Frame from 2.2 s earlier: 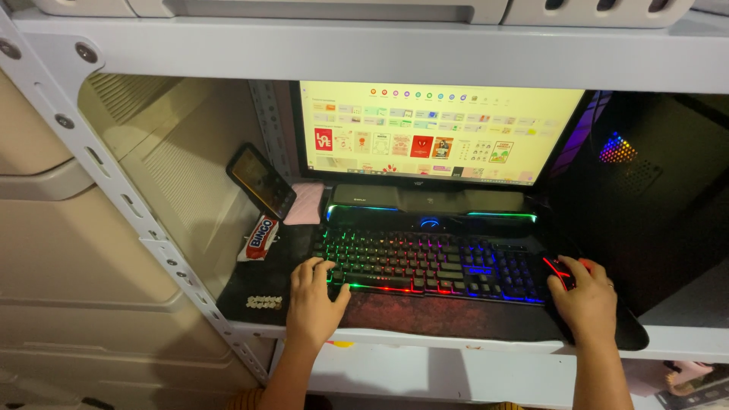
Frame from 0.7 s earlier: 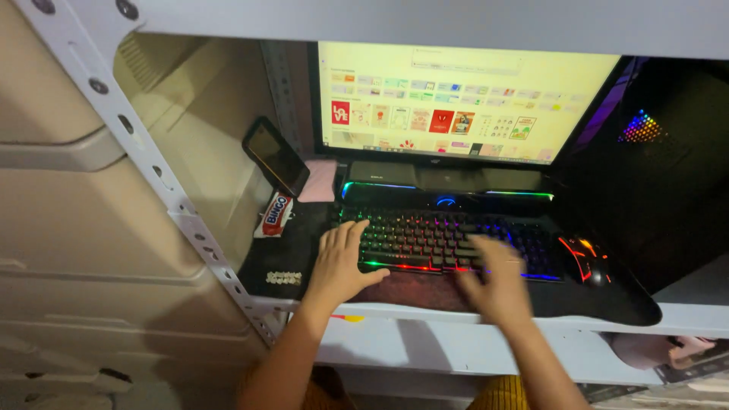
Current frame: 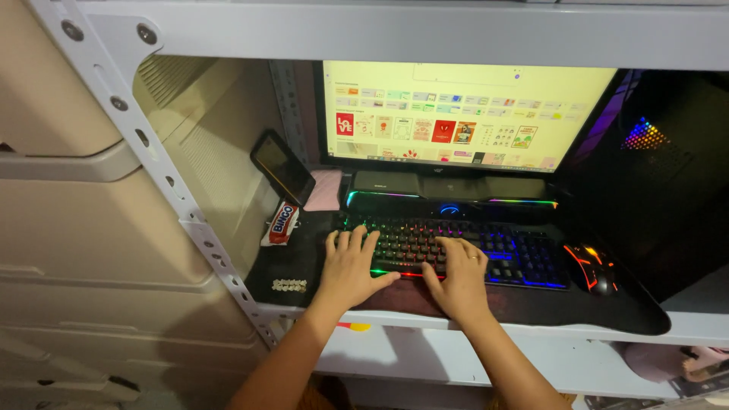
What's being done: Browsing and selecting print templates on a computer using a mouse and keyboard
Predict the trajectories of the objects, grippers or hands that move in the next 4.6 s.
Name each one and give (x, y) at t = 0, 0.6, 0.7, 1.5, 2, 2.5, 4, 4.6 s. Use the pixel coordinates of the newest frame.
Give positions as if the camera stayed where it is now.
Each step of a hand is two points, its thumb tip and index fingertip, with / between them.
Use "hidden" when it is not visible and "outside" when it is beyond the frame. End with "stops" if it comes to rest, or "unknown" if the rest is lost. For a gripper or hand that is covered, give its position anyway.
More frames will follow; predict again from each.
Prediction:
left hand: (395, 277)/(376, 234) (394, 279)/(378, 255) (394, 280)/(378, 256) (393, 278)/(374, 227) (394, 277)/(379, 240) (393, 275)/(378, 236) (393, 272)/(374, 238) (394, 275)/(375, 245)
right hand: (425, 266)/(436, 239) (425, 267)/(437, 241) (424, 269)/(435, 242) (405, 273)/(420, 240) (449, 246)/(469, 232) (450, 260)/(459, 244) (425, 278)/(432, 255) (411, 282)/(422, 254)

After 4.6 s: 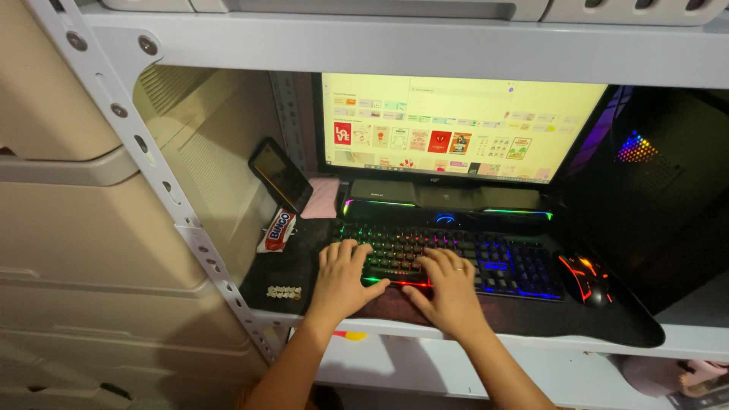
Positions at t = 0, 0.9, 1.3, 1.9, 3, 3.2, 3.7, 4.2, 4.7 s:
left hand: (388, 283)/(370, 252) (387, 281)/(371, 259) (391, 289)/(386, 248) (394, 289)/(388, 248) (389, 278)/(371, 247) (389, 277)/(371, 246) (391, 282)/(370, 247) (390, 278)/(367, 250) (384, 268)/(360, 243)
right hand: (405, 290)/(416, 262) (404, 287)/(416, 258) (408, 282)/(424, 254) (401, 278)/(423, 249) (453, 273)/(467, 255) (450, 278)/(467, 251) (447, 269)/(464, 248) (455, 270)/(461, 257) (569, 267)/(583, 257)

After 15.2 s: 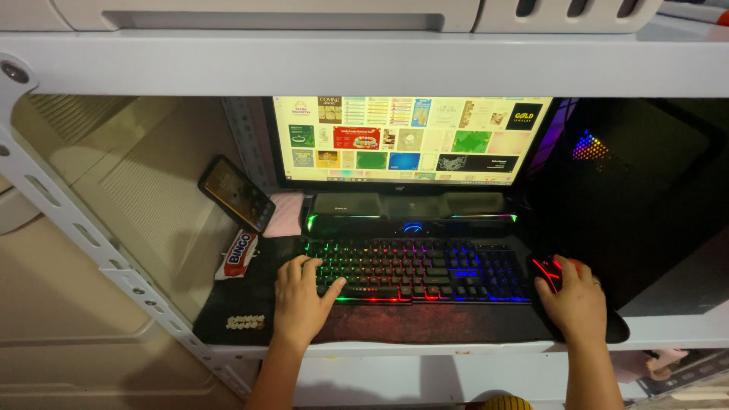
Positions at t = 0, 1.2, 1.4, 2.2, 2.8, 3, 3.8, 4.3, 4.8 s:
left hand: (342, 282)/(319, 264) (341, 281)/(320, 265) (340, 281)/(320, 265) (340, 281)/(320, 265) (341, 281)/(320, 265) (340, 281)/(320, 265) (342, 284)/(325, 260) (315, 284)/(326, 261) (318, 285)/(327, 264)
right hand: (540, 280)/(559, 254) (538, 280)/(555, 257) (534, 278)/(544, 253) (537, 281)/(543, 256) (537, 281)/(543, 256) (536, 280)/(543, 256) (389, 317)/(397, 273) (376, 303)/(390, 261) (352, 316)/(366, 273)

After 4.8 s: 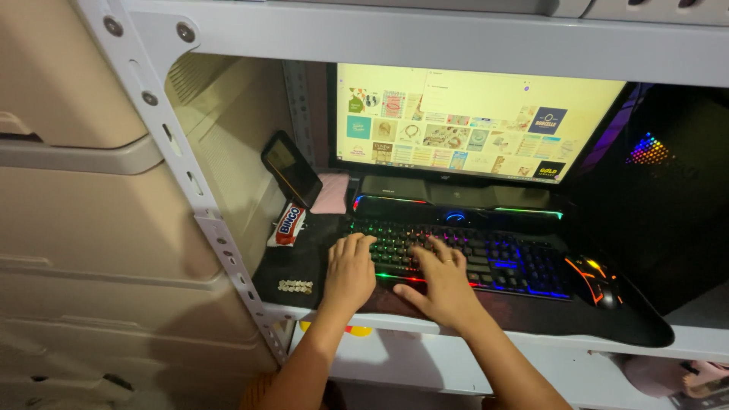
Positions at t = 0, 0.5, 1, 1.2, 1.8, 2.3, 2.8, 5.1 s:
black gaming mouse with glowing lines: (595, 281) (595, 281) (595, 281) (595, 281) (595, 281) (595, 281) (595, 281) (573, 274)
left hand: (365, 259)/(375, 240) (403, 279)/(390, 249) (404, 283)/(397, 248) (405, 282)/(394, 244) (371, 262)/(388, 245) (369, 260)/(381, 243) (372, 258)/(378, 246) (357, 265)/(343, 251)
right hand: (395, 291)/(410, 252) (410, 281)/(430, 240) (408, 278)/(426, 254) (417, 277)/(432, 255) (447, 270)/(449, 245) (411, 278)/(430, 246) (428, 274)/(438, 259) (556, 279)/(565, 260)

